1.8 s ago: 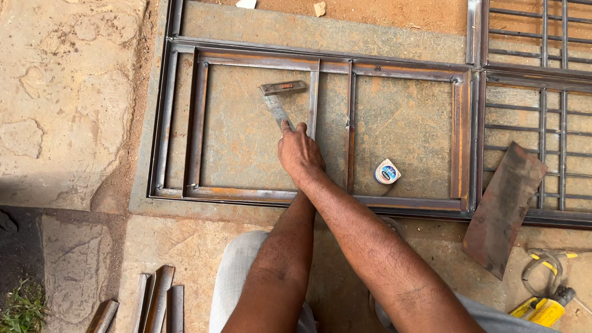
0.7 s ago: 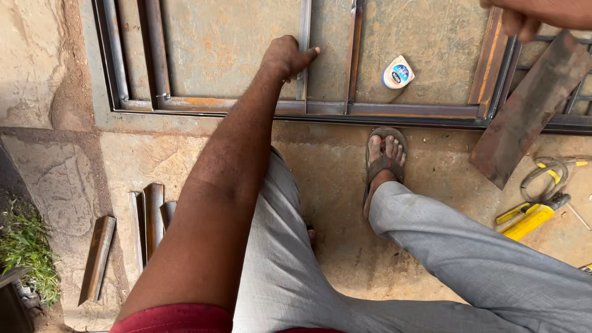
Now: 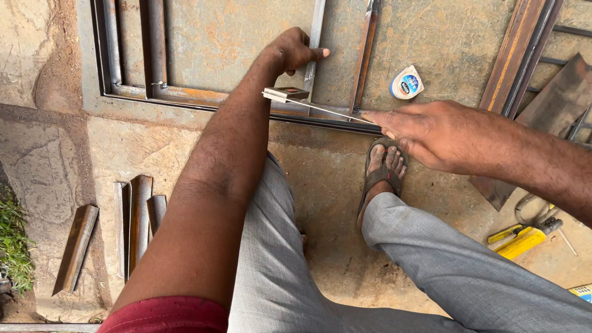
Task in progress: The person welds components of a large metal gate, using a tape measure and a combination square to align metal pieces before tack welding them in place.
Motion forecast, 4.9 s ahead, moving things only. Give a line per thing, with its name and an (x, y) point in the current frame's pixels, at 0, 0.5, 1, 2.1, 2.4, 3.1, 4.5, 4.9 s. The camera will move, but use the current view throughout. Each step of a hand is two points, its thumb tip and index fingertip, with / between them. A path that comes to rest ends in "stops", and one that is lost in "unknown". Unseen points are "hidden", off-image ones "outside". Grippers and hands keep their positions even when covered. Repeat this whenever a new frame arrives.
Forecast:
steel try square: (301, 102) (309, 104) (308, 115) (318, 119) (313, 123) (465, 52) (467, 41) (467, 41)
blue and white tape measure: (406, 83) (406, 83) (406, 83) (406, 83) (406, 83) (406, 83) (411, 87) (367, 103)
silver angle iron crossbar: (317, 28) (319, 32) (318, 30) (317, 23) (318, 24) (319, 31) (323, 22) (327, 16)
left hand: (329, 53)/(306, 53) (331, 53)/(310, 57) (330, 53)/(309, 57) (329, 52)/(308, 58) (328, 53)/(308, 60) (308, 106)/(298, 102) (306, 107)/(302, 102) (347, 88)/(341, 86)
right hand: (396, 145)/(366, 114) (391, 142)/(360, 115) (383, 147)/(356, 127) (382, 152)/(355, 131) (382, 159)/(355, 135) (471, 110)/(477, 86) (408, 90)/(401, 73) (366, 118)/(365, 85)

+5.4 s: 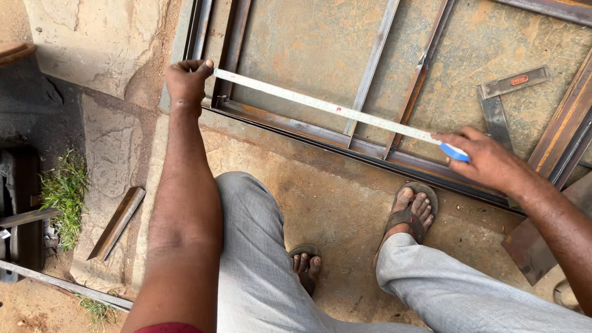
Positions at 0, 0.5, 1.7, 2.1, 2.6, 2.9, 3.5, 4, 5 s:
blue and white tape measure: (453, 150) (450, 161) (438, 166) (440, 167) (441, 172) (420, 214) (358, 221) stops
yellow welding electrode holder: (553, 319) (553, 319) (553, 319) (553, 319) (553, 319) (553, 319) (553, 319) (588, 316) (528, 206)
left hand: (213, 58)/(210, 60) (220, 77)/(213, 77) (221, 74)/(212, 78) (214, 70)/(204, 75) outside/(246, 6) (345, 120)/(345, 118) (349, 130)/(343, 124) (355, 123)/(349, 121) (341, 122)/(339, 117)
right hand: (447, 164)/(435, 135) (444, 172)/(432, 145) (425, 182)/(433, 150) (427, 181)/(435, 151) (436, 184)/(440, 149) (413, 225)/(411, 194) (506, 233)/(507, 224) (579, 304)/outside (494, 258)/(525, 199)

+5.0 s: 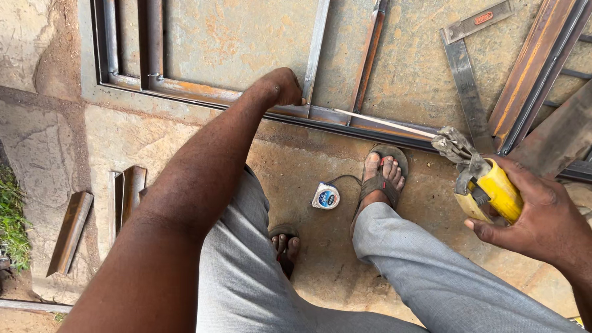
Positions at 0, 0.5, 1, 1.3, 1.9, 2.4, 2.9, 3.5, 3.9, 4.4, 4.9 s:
yellow welding electrode holder: (488, 185) (474, 190) (466, 199) (482, 210) (480, 206) (483, 204) (483, 204) (493, 190) (498, 190) (504, 187) (501, 174)
left hand: (297, 105)/(295, 99) (293, 82)/(286, 84) (288, 66)/(280, 74) (287, 64)/(280, 71) (286, 62)/(279, 68) (286, 63)/(281, 69) (282, 75)/(288, 80) (301, 116)/(305, 106) (307, 120)/(303, 111) (307, 116)/(305, 111) (309, 108)/(303, 107)
right hand: (466, 227)/(491, 162) (457, 227)/(472, 161) (451, 229)/(464, 167) (455, 214)/(468, 174) (452, 210)/(461, 167) (453, 208)/(457, 156) (454, 206)/(461, 158) (492, 193)/(480, 161) (490, 193)/(484, 162) (494, 192)/(492, 163) (475, 186)/(506, 143)

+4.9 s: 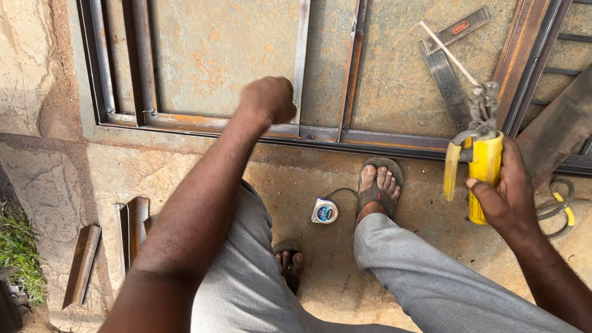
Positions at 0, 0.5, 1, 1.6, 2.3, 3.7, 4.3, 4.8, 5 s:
blue and white tape measure: (324, 212) (346, 204) (373, 194) (392, 168) (401, 133) outside outside outside outside
yellow welding electrode holder: (483, 166) (443, 90) (433, 102) stops
silver angle iron crossbar: (302, 48) (302, 48) (302, 48) (302, 48) (302, 48) (302, 48) (302, 48) (303, 28) (299, 40)
left hand: (292, 110)/(285, 109) (322, 208)/(338, 191) (386, 203)/(372, 188) (383, 173)/(370, 169) (290, 76)/(283, 82) (290, 65)/(283, 71) (260, 47)/(262, 52) outside outside
right hand: (460, 178)/(487, 134) (448, 120)/(453, 93) (405, 155)/(397, 134) (384, 178)/(393, 155) (404, 147)/(384, 130) (494, 3)/outside outside outside outside

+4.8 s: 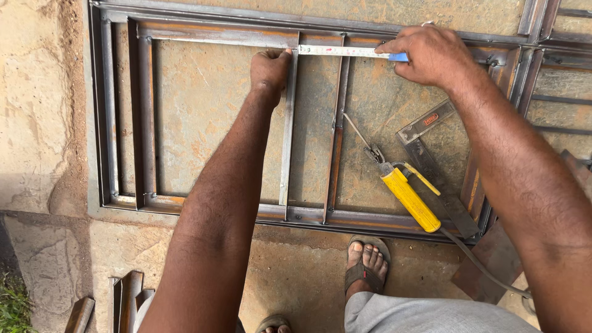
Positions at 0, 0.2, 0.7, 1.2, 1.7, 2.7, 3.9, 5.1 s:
steel try square: (425, 157) (425, 157) (425, 157) (415, 141) (444, 112) (334, 120) (422, 157) (436, 147)
blue and white tape measure: (398, 56) (413, 87) (459, 145) (450, 124) (446, 130) (446, 130) (446, 130) (444, 158)
silver angle iron crossbar: (290, 125) (292, 123) (292, 111) (293, 119) (293, 117) (283, 117) (288, 133) (288, 133)
left hand: (288, 53)/(285, 58) (286, 54)/(285, 63) (288, 42)/(283, 51) (295, 43)/(291, 52) (293, 37)/(288, 46) (290, 42)/(291, 51) (258, 50)/(257, 57) (349, 230)/(348, 229)
right hand: (400, 68)/(384, 51) (405, 99)/(406, 73) (426, 155)/(441, 143) (412, 163)/(430, 150) (445, 137)/(456, 126) (327, 130)/(329, 121) (421, 190)/(430, 169) (427, 173)/(456, 148)

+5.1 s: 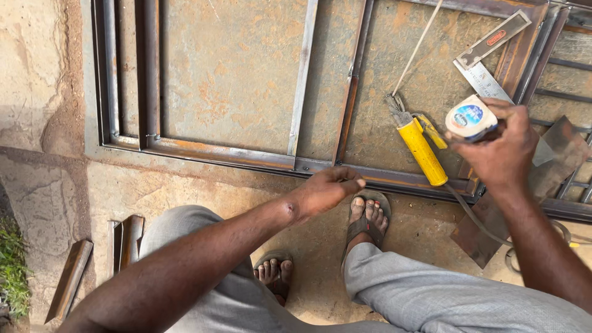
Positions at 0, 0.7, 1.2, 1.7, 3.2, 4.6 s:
blue and white tape measure: (470, 120) (377, 212) (350, 184) (250, 136) (266, 130) outside
left hand: (360, 190)/(359, 190) (381, 224)/(372, 178) (355, 189)/(352, 154) (261, 138)/(257, 137) (273, 133)/(265, 128) outside
right hand: (450, 137)/(485, 111) (378, 160)/(358, 162) (361, 177)/(357, 173) (390, 150)/(384, 165) (347, 214)/(360, 216) (348, 232)/(361, 232)

